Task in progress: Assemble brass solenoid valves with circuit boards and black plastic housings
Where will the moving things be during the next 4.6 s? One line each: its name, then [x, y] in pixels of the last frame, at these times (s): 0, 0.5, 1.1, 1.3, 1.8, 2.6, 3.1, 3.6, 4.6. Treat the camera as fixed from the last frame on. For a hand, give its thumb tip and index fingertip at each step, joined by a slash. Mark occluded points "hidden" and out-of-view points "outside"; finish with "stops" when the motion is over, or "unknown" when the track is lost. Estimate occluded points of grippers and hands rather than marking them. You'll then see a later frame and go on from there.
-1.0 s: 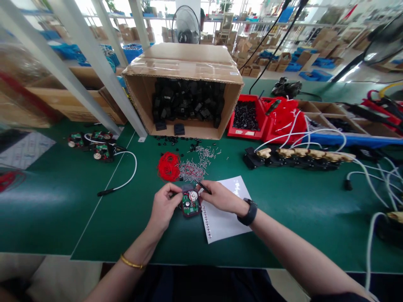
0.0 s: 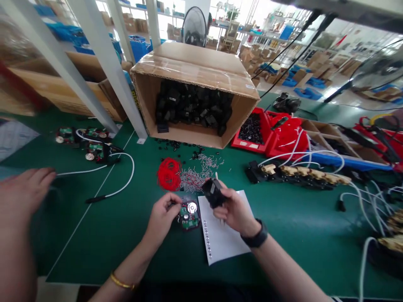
brass valve with circuit board and white cable: [190, 215] [189, 218] [208, 228] [207, 227] [211, 229] [202, 219] [206, 229] [211, 233] [215, 233]
black plastic housing cover: [213, 192] [213, 217] [227, 240] [223, 239] [228, 238] [211, 233] [221, 236] hidden hidden
black tweezers: [217, 177] [217, 196] [225, 208] [226, 208] [228, 208] [221, 222] [227, 223] [219, 255] [235, 165]
left hand: [182, 204]/[182, 205] [193, 230]/[185, 201] [212, 239]/[208, 211] [214, 235]/[206, 209] [222, 247]/[214, 216] [196, 207]/[200, 195] [210, 239]/[202, 200] [194, 167]/[195, 169] [209, 180]/[209, 176]
right hand: [219, 188]/[209, 179] [216, 210]/[211, 199] [223, 224]/[211, 209] [220, 228]/[214, 205] [229, 223]/[217, 211] [204, 237]/[205, 222] [211, 238]/[211, 220] [229, 245]/[217, 237] [233, 174]/[237, 172]

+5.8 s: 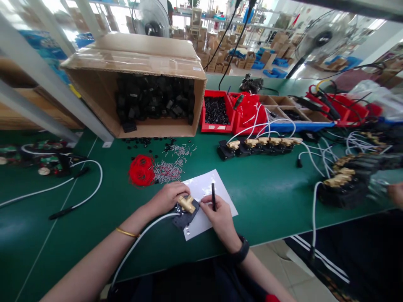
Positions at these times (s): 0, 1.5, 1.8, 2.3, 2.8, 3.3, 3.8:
black tweezers: [213, 196] [189, 145] [210, 185] [199, 233] [196, 234] [196, 204] hidden
left hand: [188, 195]/[191, 198] [163, 159]/[166, 159] [168, 197]/[169, 196] [174, 219]/[177, 220] [177, 217]/[177, 220] [159, 218]/[166, 213] [166, 200]/[172, 202]
right hand: [201, 203]/[202, 202] [193, 149]/[192, 149] [202, 186]/[198, 187] [197, 229]/[190, 231] [197, 228]/[189, 227] [196, 221]/[183, 193] [195, 221]/[193, 202]

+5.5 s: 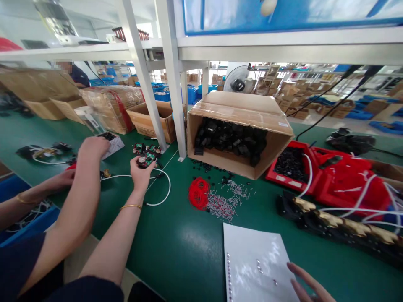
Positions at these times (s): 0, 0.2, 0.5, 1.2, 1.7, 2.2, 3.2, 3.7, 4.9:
black tweezers: hidden hidden [231, 240] outside [261, 271] [260, 270] [261, 267] [259, 270] hidden
brass valve with circuit board and white cable: [145, 161] [149, 176] [203, 242] [210, 254] [218, 290] [218, 288] [218, 251] [219, 252] [216, 245]
left hand: [155, 162]/[142, 157] [150, 179]/[148, 166] [201, 263]/[208, 227] [213, 271]/[215, 240] outside/[225, 290] outside/[226, 285] [227, 278]/[217, 234] [227, 277]/[220, 239] [219, 268]/[220, 244]

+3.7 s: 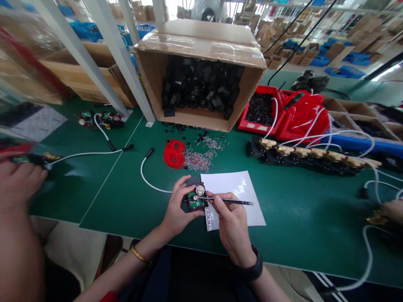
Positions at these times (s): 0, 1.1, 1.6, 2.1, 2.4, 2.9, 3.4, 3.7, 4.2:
black tweezers: [228, 201] hidden hidden hidden [303, 192] [219, 199] [217, 196] [215, 195] [212, 192]
brass valve with circuit board and white cable: [196, 198] [193, 195] [195, 195] [196, 195] [191, 194] [206, 196] [206, 196] [208, 197] [193, 191]
black plastic housing cover: [169, 112] [169, 112] [166, 109] [252, 175] [280, 200] [250, 198] [214, 195] [214, 194] [198, 190]
left hand: [204, 213]/[195, 188] [196, 209]/[194, 191] unknown
right hand: [216, 197]/[217, 198] [220, 184]/[218, 181] [159, 107]/[168, 100] [252, 176]/[260, 166] [297, 196]/[296, 185] [259, 185]/[240, 184] [214, 195]/[210, 181] [214, 195]/[211, 180] [198, 201]/[198, 189]

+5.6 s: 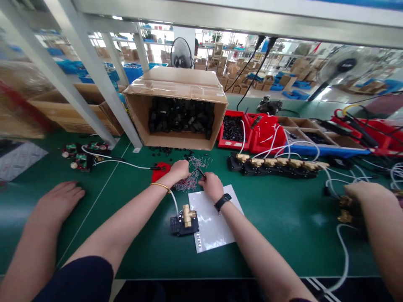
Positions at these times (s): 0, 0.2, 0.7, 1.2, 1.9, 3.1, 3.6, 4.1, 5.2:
black tweezers: [202, 174] [199, 175] [204, 178] [201, 201] [192, 184] [199, 241] [197, 241] hidden [189, 231]
brass valve with circuit board and white cable: [185, 221] [185, 221] [185, 221] [185, 221] [183, 221] [183, 220] [187, 219] [191, 218] [177, 223]
left hand: [194, 167]/[192, 165] [196, 166]/[194, 163] [151, 188]/[151, 185] [171, 208]/[171, 206] [170, 201]/[165, 207] [175, 208]/[174, 211] [178, 215]/[178, 212] [164, 208]/[163, 200] [167, 244]/[167, 237]
right hand: [202, 181]/[202, 181] [201, 181]/[200, 179] [201, 185]/[198, 185] [198, 209]/[195, 208] [195, 189]/[194, 190] [203, 236]/[196, 237] [202, 241]/[196, 235] [196, 239]/[193, 207] [189, 235]/[187, 212]

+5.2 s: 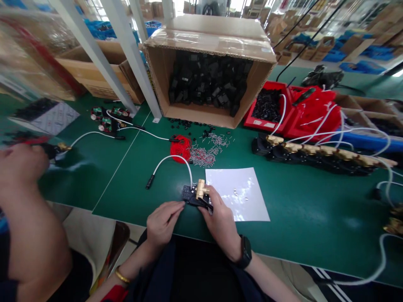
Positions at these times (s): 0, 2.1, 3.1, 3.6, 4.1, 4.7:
black tweezers: [205, 203] hidden hidden [211, 172] [214, 186] [257, 191]
brass valve with circuit board and white cable: [198, 195] hidden [373, 180] stops
brass valve with circuit board and white cable: [109, 125] [109, 125] outside [181, 181] [189, 188] [189, 183]
left hand: [183, 210]/[184, 204] [117, 144]/[112, 143] outside [178, 195]/[186, 170] [198, 200]/[179, 172] [194, 192]/[190, 173]

